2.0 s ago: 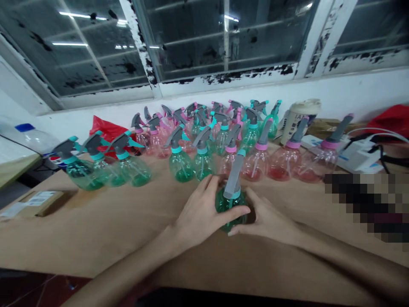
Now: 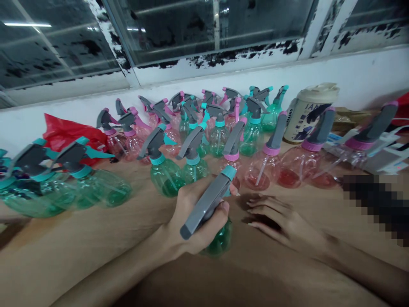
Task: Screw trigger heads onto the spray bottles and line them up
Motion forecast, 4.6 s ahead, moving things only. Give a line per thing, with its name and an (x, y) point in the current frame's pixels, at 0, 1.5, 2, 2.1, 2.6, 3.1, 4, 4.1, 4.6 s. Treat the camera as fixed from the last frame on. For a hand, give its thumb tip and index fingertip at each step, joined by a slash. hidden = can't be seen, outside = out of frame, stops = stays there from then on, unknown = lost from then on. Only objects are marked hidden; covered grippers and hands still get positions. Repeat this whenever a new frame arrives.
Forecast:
left hand: (225, 203)/(233, 199) (231, 203)/(237, 194) (229, 198)/(233, 201) (229, 198)/(235, 191) (231, 203)/(236, 192) (229, 200)/(233, 194) (229, 196)/(234, 186) stops

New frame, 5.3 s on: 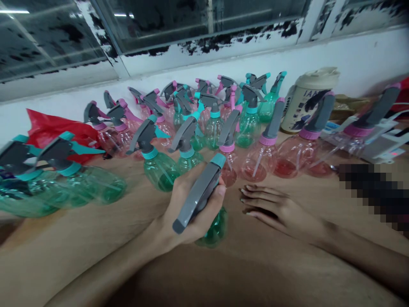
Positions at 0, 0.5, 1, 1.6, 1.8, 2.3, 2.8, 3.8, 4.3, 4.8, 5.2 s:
green spray bottle with grey trigger: (206, 209) (207, 208) (207, 209) (206, 210) (206, 211) (207, 208) (202, 210) (110, 223) (110, 195) (115, 182) (121, 177)
green spray bottle with grey trigger: (157, 162) (157, 162) (157, 162) (157, 162) (157, 162) (157, 162) (157, 162) (157, 162) (157, 162) (139, 174) (132, 198)
left hand: (221, 189)/(224, 188) (221, 191)/(230, 177) (225, 193)/(230, 176) (224, 191)/(225, 190) (224, 193)/(226, 192) (225, 206)/(226, 173) (217, 206)/(204, 168) (101, 226)/(105, 214) (100, 187)/(97, 180) (109, 173)/(106, 172) (117, 170)/(109, 163)
right hand: (254, 215)/(243, 209) (254, 215)/(243, 208) (254, 214)/(243, 208) (254, 214)/(243, 207) (254, 214)/(243, 208) (255, 214)/(243, 209) (244, 235)/(233, 200) (104, 267)/(137, 209) (139, 188)/(159, 171) (143, 172)/(161, 151) (142, 197)/(163, 168)

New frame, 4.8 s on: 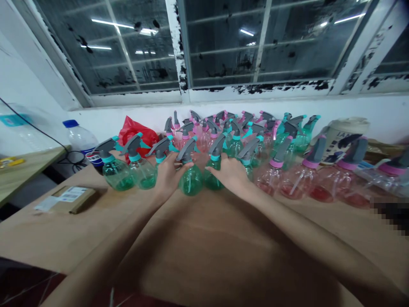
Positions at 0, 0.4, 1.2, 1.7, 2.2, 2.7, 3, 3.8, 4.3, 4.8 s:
green spray bottle with grey trigger: (215, 166) (218, 179) (247, 233) (270, 234) (274, 211) (271, 202) stops
left hand: (192, 162)/(187, 162) (194, 162)/(188, 156) (267, 256)/(248, 190) (284, 217)/(287, 202) (282, 196)/(284, 195) (281, 194)/(288, 189) (280, 194)/(290, 186) (281, 194)/(291, 188) (279, 194)/(291, 184) (280, 192)/(289, 187)
right hand: (209, 167)/(220, 155) (212, 184)/(223, 167) (241, 261)/(251, 228) (276, 277)/(266, 222) (294, 226)/(281, 218) (291, 225)/(279, 216) stops

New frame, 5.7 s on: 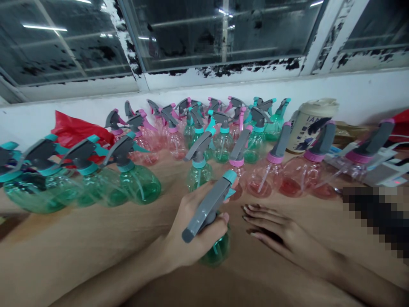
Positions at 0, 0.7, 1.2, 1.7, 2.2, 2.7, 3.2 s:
left hand: (222, 213)/(221, 218) (224, 216)/(225, 211) (223, 214)/(229, 209) (228, 212)/(232, 204) (225, 211)/(230, 207) stops

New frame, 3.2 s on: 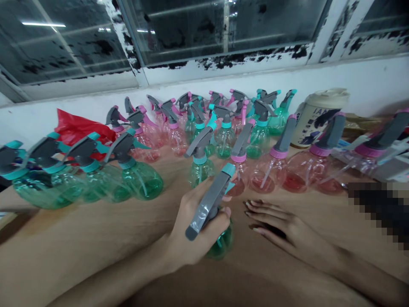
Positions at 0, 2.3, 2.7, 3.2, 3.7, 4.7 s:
green spray bottle with grey trigger: (215, 221) hidden (161, 194) (169, 178) (170, 174) (170, 169)
green spray bottle with grey trigger: (201, 164) (201, 164) (201, 164) (205, 175) (205, 203) (228, 260)
right hand: (260, 231)/(246, 215) (203, 186)/(212, 158) (190, 182)/(207, 166) (193, 194)/(206, 172) (197, 231)/(210, 198) outside/(226, 237)

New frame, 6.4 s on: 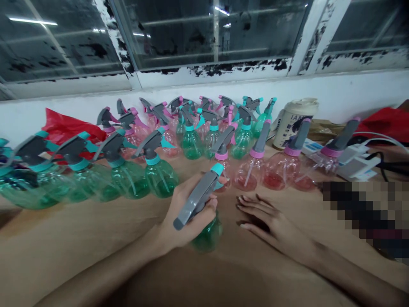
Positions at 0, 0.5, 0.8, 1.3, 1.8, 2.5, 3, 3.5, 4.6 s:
left hand: (215, 200)/(225, 182) (216, 197)/(220, 194) (216, 199)/(219, 197) (216, 200)/(222, 196) (212, 202)/(218, 198) (215, 202)/(222, 198) (215, 201)/(222, 188) (212, 204)/(222, 193) (215, 201)/(222, 189)

